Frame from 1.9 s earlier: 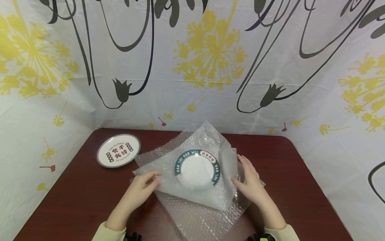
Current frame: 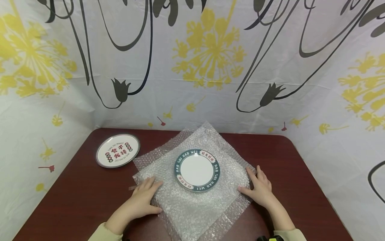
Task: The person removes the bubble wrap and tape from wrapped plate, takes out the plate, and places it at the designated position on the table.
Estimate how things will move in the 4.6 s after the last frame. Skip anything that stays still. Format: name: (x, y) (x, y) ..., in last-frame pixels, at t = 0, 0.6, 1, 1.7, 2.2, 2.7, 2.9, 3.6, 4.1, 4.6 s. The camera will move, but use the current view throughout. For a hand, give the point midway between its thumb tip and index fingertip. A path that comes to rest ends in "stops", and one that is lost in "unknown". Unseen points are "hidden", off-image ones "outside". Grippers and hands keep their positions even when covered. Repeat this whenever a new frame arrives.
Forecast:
left hand: (166, 196) (166, 196) (165, 195) (171, 179) (174, 168) (177, 168) (178, 169) (179, 171) stops

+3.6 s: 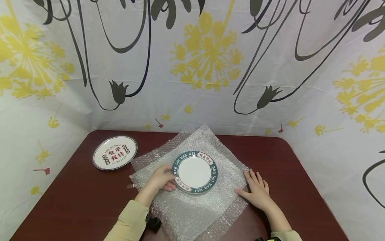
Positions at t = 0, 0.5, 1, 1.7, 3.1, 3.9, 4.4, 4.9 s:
white plate with teal rim: (195, 173) (194, 173) (192, 173) (188, 169) (160, 151) (139, 145) (130, 146) (121, 146)
left hand: (177, 173) (177, 174) (176, 175) (171, 171) (142, 159) (124, 157) (119, 159) (113, 160)

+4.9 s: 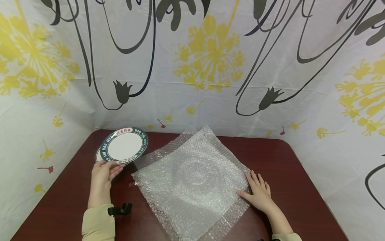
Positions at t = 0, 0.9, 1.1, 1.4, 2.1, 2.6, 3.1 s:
white plate with teal rim: (124, 146) (116, 151) stops
left hand: (115, 160) (107, 165) (107, 165) stops

